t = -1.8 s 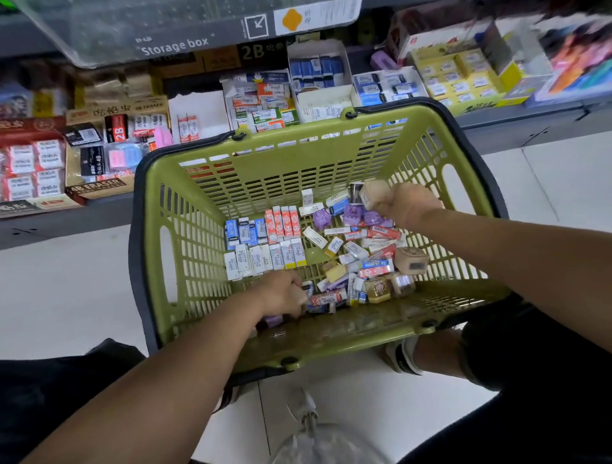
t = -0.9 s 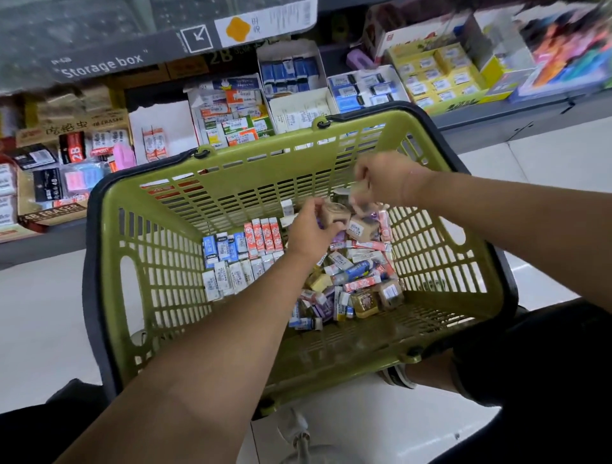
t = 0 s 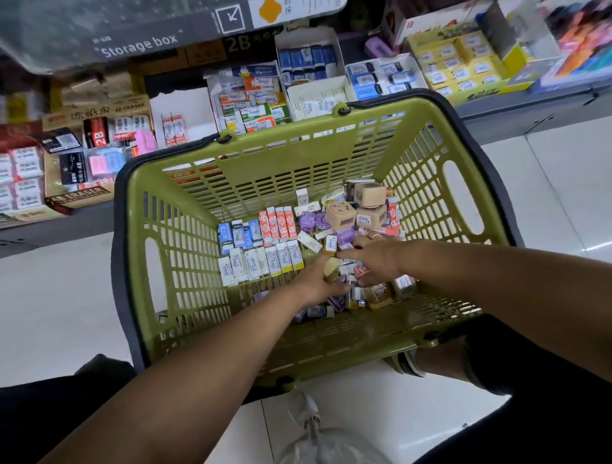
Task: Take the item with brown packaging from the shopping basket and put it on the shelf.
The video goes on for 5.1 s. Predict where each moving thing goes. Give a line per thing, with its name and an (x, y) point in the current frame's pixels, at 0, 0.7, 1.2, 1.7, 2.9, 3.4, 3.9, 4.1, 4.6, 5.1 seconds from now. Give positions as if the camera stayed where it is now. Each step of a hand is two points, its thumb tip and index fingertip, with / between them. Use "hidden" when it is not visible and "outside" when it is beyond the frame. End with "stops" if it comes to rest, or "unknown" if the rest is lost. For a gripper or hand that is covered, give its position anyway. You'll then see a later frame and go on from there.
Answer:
pale yellow eraser: (332, 267) (335, 276) (341, 279) (341, 279) hidden hidden hidden hidden hidden hidden
bunch of small sleeved erasers: (354, 271) (358, 276) (373, 240) (392, 257) (350, 236) (324, 233) (299, 232) (305, 232) (306, 232) (254, 227)
red and white eraser: hidden hidden hidden hidden hidden hidden hidden hidden (328, 261) (283, 251)
white eraser with barcode: hidden hidden hidden hidden hidden hidden (318, 236) (324, 235) (323, 234) (272, 226)
blue and white eraser: hidden hidden hidden hidden hidden hidden hidden hidden (306, 236) (255, 232)
left hand: (353, 285)/(334, 255) (357, 296)/(341, 261) (354, 223)/(353, 229) (374, 265)/(375, 264) (342, 191)/(355, 197) (323, 210)/(343, 214) (276, 211)/(316, 216) (288, 212)/(325, 215) (286, 209)/(325, 208) (231, 203)/(263, 194)
right hand: (356, 283)/(336, 252) (358, 295)/(347, 266) (360, 250)/(358, 224) (376, 260)/(381, 239) (345, 211)/(351, 208) (320, 217)/(327, 208) (303, 238)/(308, 207) (310, 235)/(311, 207) (340, 210)/(337, 179) (286, 261)/(292, 250)

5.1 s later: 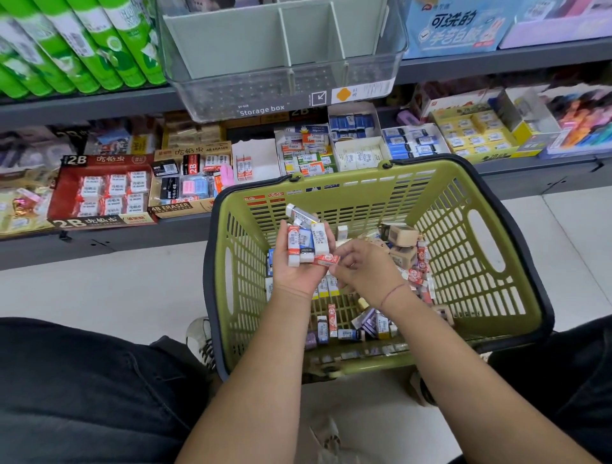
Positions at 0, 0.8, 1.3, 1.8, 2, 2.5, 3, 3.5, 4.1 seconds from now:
bunch of small sleeved erasers: (306, 239) (283, 256) (285, 257) (282, 257) (281, 256) (269, 259) (270, 260) (271, 261) (281, 261)
red and white eraser: (327, 259) (320, 247) hidden hidden hidden (320, 248) (320, 248) hidden hidden
white eraser with barcode: (320, 239) (295, 259) (299, 260) (296, 259) (298, 252) (299, 284) (299, 285) (301, 286) hidden
blue and white eraser: (306, 243) (284, 261) (288, 261) (284, 259) (286, 259) (275, 262) (276, 262) (277, 263) (287, 266)
left hand: (291, 218)/(315, 215) (272, 235)/(291, 235) (275, 238)/(294, 240) (271, 237)/(289, 237) (273, 234)/(291, 235) (261, 241)/(281, 240) (263, 241)/(282, 241) (262, 241)/(279, 241) (278, 239)/(292, 243)
right hand: (329, 268)/(335, 259) (320, 259)/(329, 258) (294, 253)/(299, 257) (293, 260)/(296, 249) (298, 251)/(298, 246) (296, 271)/(299, 273) (303, 280)/(308, 282) (297, 257)/(289, 254) (298, 236)/(294, 241)

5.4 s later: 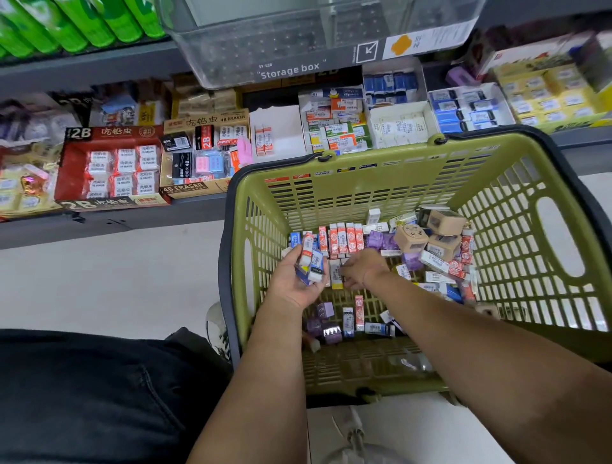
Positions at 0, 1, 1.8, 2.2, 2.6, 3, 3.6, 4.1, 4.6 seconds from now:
bunch of small sleeved erasers: (311, 263) (322, 273) (318, 260) (303, 277) (307, 278) (310, 279) (325, 269) (304, 269) (306, 272)
blue and white eraser: (316, 265) (329, 278) (332, 259) (340, 240) (307, 239) (305, 241) (310, 244) (314, 247) hidden
white eraser with yellow end: hidden hidden hidden (312, 284) (316, 282) (321, 284) (343, 258) (346, 275) (346, 274)
left hand: (308, 243)/(319, 249) (341, 263)/(338, 266) (330, 249)/(337, 252) (317, 271)/(317, 269) (318, 267)/(320, 270) (322, 267)/(323, 270) (342, 256)/(333, 258) (296, 253)/(306, 262) (297, 257)/(308, 266)
right hand: (340, 270)/(344, 273) (340, 236)/(345, 239) (323, 269)/(327, 251) (333, 238)/(339, 239) (304, 232)/(318, 240) (304, 236)/(306, 242) (339, 248)/(343, 243) (350, 265)/(352, 268) (323, 251)/(310, 237)

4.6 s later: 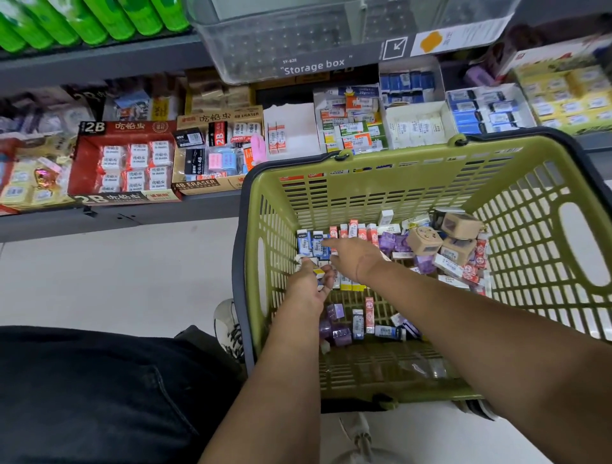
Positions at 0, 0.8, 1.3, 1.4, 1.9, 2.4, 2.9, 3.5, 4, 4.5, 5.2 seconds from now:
bunch of small sleeved erasers: (317, 273) (325, 240) (332, 247) (333, 248) (334, 248) (335, 248) (335, 246) (328, 245) (311, 251) (320, 275) (332, 275)
white eraser with yellow end: hidden (325, 236) (332, 241) (333, 242) (333, 240) (335, 240) (334, 238) (328, 238) (356, 247) (377, 279) hidden
left hand: (308, 257)/(319, 266) (323, 226)/(316, 238) (329, 231)/(322, 244) (329, 231)/(323, 245) (333, 234)/(334, 243) (334, 236)/(335, 244) (335, 232)/(336, 241) (326, 229)/(319, 241) (310, 238)/(312, 241) (326, 259)/(317, 262) (334, 272)/(325, 268)
right hand: (334, 252)/(321, 237) (352, 252)/(346, 240) (359, 235)/(368, 244) (363, 234)/(371, 241) (397, 241)/(393, 229) (412, 254)/(397, 232) (378, 255)/(383, 260) (361, 240)/(368, 237) (355, 241)/(357, 248) (380, 274)/(384, 273) (380, 291)/(380, 260)

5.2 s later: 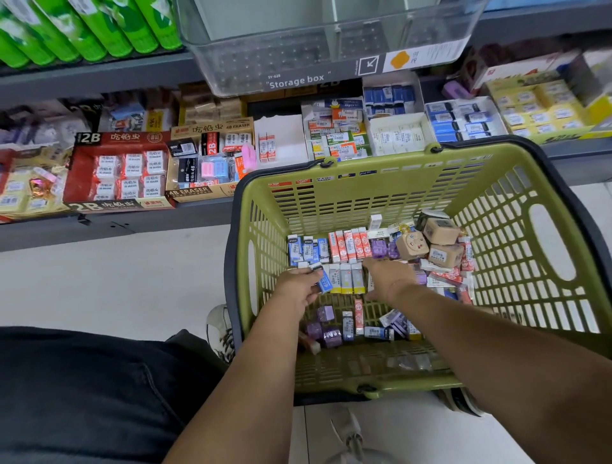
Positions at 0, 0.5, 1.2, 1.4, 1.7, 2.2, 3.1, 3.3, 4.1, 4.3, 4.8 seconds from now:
bunch of small sleeved erasers: (321, 277) (310, 277) (310, 278) (310, 277) (305, 280) (313, 284) hidden hidden hidden hidden hidden
slim white eraser: (370, 281) (373, 275) (372, 276) (371, 276) (354, 281) hidden hidden hidden hidden hidden hidden
blue-sleeved eraser: (348, 325) (348, 325) (348, 325) (348, 325) (348, 325) (348, 325) (348, 325) (348, 325) (357, 329) (358, 333) (351, 238)
left hand: (323, 274)/(315, 271) (310, 270)/(308, 271) (311, 268)/(312, 270) (309, 268)/(310, 271) (305, 275)/(309, 277) (312, 280)/(312, 277) (319, 274)/(305, 258) (319, 272)/(308, 265) (343, 299)/(331, 306) (346, 295)/(332, 298) (324, 234)/(354, 250)
right hand: (369, 293)/(368, 263) (376, 285)/(383, 255) (370, 281)/(377, 265) (375, 280)/(383, 273) (346, 275)/(356, 277) (315, 258)/(315, 270) (331, 239)/(325, 245) (333, 262)/(330, 267) (365, 332)/(351, 318) (363, 339)/(354, 330) (352, 243)/(347, 246)

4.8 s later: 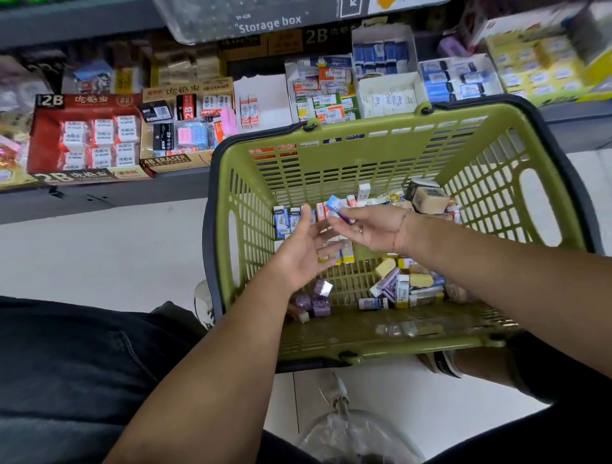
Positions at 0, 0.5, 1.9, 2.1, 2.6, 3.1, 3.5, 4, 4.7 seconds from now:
dark blue eraser: (370, 303) (370, 303) (370, 303) (370, 303) (367, 304) (369, 298) (376, 298) (387, 298) (377, 280)
red eraser with white tip: (299, 314) (299, 314) (299, 314) (299, 314) (299, 314) (298, 317) (298, 319) (306, 307) (328, 221)
left hand: (309, 204)/(340, 221) (301, 244)/(310, 252) (306, 240)/(308, 238) (306, 239)/(309, 238) (314, 265)/(314, 271) (305, 323)/(292, 310) (289, 330)/(295, 309) (298, 309)/(311, 293) (332, 217)/(322, 217)
right hand: (338, 213)/(333, 216) (335, 210)/(334, 212) (341, 210)/(351, 215) (351, 238)/(351, 240) (372, 305)/(378, 298) (383, 298)/(378, 291) (402, 297)/(398, 292) (399, 291)/(383, 283) (381, 287)/(382, 279)

